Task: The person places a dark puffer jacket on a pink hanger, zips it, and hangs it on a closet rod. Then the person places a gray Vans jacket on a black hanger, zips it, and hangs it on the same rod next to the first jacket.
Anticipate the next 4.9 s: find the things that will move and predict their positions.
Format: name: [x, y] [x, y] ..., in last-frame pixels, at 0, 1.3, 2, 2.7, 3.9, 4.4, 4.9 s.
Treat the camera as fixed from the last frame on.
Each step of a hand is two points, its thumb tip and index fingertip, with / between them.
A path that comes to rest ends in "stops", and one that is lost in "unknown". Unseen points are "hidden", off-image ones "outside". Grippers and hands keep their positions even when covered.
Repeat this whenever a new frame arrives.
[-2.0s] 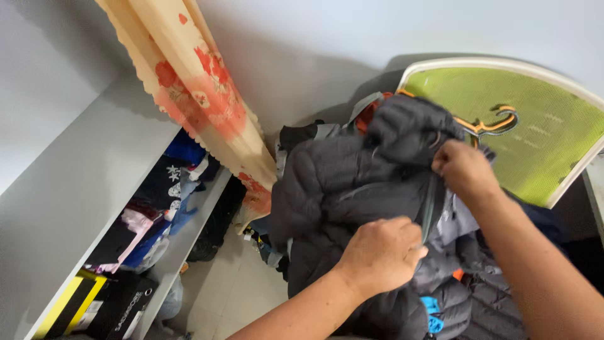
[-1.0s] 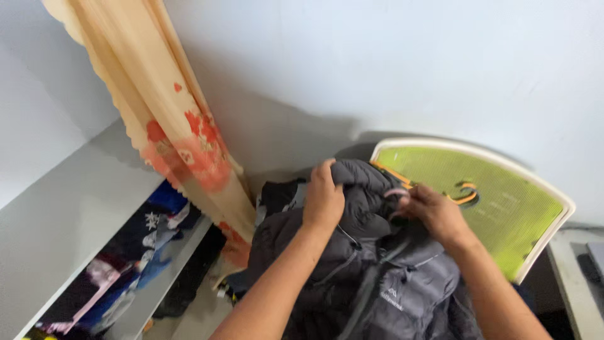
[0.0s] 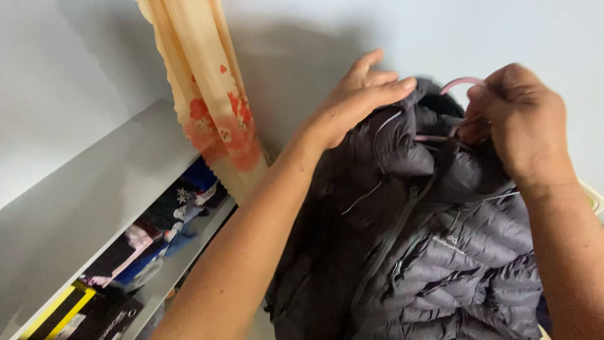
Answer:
dark puffer jacket: [406, 241] [386, 262] [383, 260] [371, 243] [364, 253] [348, 238] [279, 222]
pink hanger: [453, 132] [400, 161] [382, 174] [377, 187] [373, 206] [324, 143] [117, 2]
left hand: [408, 87]/[377, 60] [397, 183]/[394, 178] [385, 189]/[375, 189] [384, 201]/[370, 204] [378, 217]/[364, 216] [331, 159]/[320, 154] [133, 25]/[143, 46]
right hand: [472, 92]/[474, 99] [400, 149]/[403, 152] [385, 198]/[412, 164] [391, 208]/[406, 190] [389, 226]/[400, 209] [365, 163]/[374, 139] [223, 20]/outside

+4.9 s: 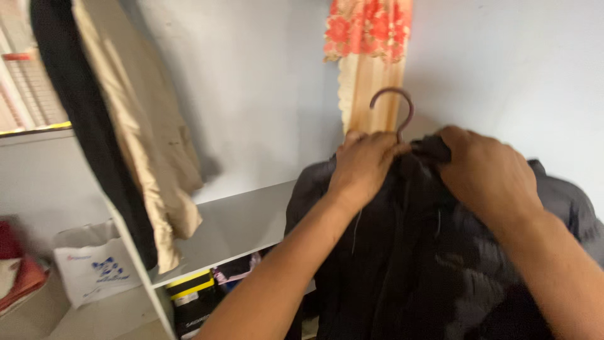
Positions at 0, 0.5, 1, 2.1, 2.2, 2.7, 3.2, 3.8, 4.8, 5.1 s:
dark puffer jacket: [425, 260] [374, 215] [319, 153] [254, 69] [249, 67] [228, 52] [219, 51] [201, 56] [193, 64] [197, 53]
pink hanger: [399, 137] [343, 63] [275, 6] outside outside outside outside outside outside outside
left hand: [404, 148]/[395, 152] [347, 67]/[343, 73] outside outside outside outside outside outside outside outside
right hand: [443, 158]/[441, 144] [384, 111]/[409, 58] [328, 35]/[357, 21] outside outside outside outside outside outside outside

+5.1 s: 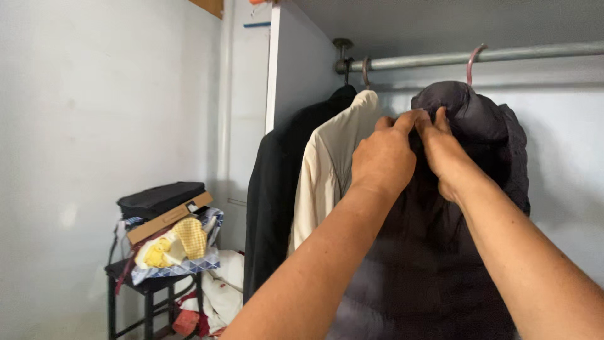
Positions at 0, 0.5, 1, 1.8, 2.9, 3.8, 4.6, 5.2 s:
dark puffer jacket: [434, 241] [421, 239] [426, 243] [413, 270] [402, 256] [391, 236] [393, 222] [401, 221]
pink hanger: [470, 79] [440, 84] [443, 95] hidden hidden [415, 99] stops
left hand: [400, 147]/[417, 114] [372, 150]/[385, 111] [367, 147]/[383, 115] [394, 184]/[397, 145] [404, 237]/[396, 184] [396, 229]/[394, 182] [388, 155]/[390, 109] [380, 153]/[380, 107]
right hand: [420, 116]/[445, 111] [401, 115]/[409, 111] [400, 143]/[404, 124] [394, 160]/[392, 135] [409, 184]/[422, 142] [383, 188]/[398, 154] [412, 114]/[418, 104] [420, 130]/[426, 125]

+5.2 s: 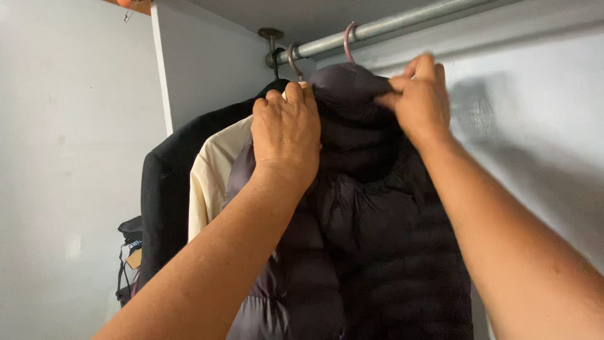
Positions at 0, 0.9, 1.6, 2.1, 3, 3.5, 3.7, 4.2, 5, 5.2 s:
dark puffer jacket: [354, 231] [351, 227] [337, 230] [331, 237] [343, 251] [323, 232] [318, 226] [305, 266] stops
left hand: [310, 145]/[298, 84] [313, 147]/[303, 81] [299, 148]/[289, 88] [317, 155]/[288, 99] [336, 279]/[318, 213] outside/[300, 272] outside/[287, 299] outside unknown
right hand: [379, 104]/[388, 96] [400, 126]/[374, 80] [355, 74]/[361, 72] [328, 107]/[349, 84] [346, 184]/[375, 167] [343, 194]/[357, 176] [327, 205]/[352, 192] [297, 325]/[335, 323] unknown

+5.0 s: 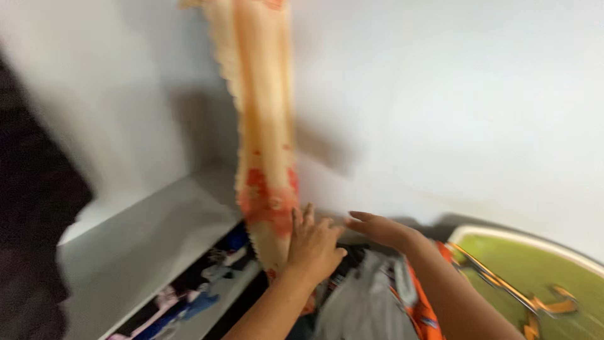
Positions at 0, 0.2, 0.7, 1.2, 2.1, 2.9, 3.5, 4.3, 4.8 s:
gray Vans jacket: [373, 302] [373, 302] [373, 302] [428, 288] [520, 255] [536, 297] [506, 298] [493, 306] [524, 278]
left hand: [344, 254]/[340, 230] [393, 274]/[393, 253] [413, 320]/[412, 292] [391, 293]/[369, 262] [452, 279]/[450, 265] [433, 279]/[414, 264] [430, 288]/[415, 272] [431, 294]/[414, 276] [423, 221]/[417, 208]
right hand: [343, 222]/[348, 212] [417, 247]/[418, 244] [437, 307]/[447, 306] [411, 306]/[429, 297] [485, 290]/[478, 295] [505, 301]/[511, 297] [473, 325]/[496, 307] [480, 333]/[492, 312] [543, 283]/[553, 276]

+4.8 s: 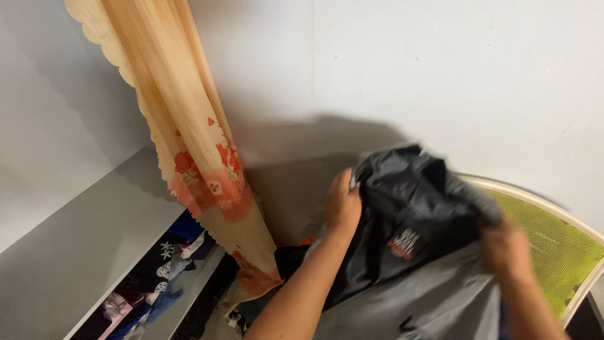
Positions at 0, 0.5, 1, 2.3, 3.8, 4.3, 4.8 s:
gray Vans jacket: [411, 274] [513, 228] [463, 253] [405, 305] [397, 312] [401, 314] [397, 317]
black hanger: hidden hidden hidden hidden [470, 252] [499, 233] [439, 244]
left hand: [358, 182]/[351, 168] [423, 130]/[408, 115] [436, 136]/[428, 125] [413, 208]/[405, 202] [409, 252]/[423, 244] [417, 250]/[426, 241] [406, 265]/[412, 237]
right hand: [484, 225]/[494, 216] [553, 182]/[566, 169] [565, 177]/[573, 141] [435, 214]/[430, 202] [463, 257]/[465, 258] [489, 224]/[495, 224] [432, 255]/[430, 244]

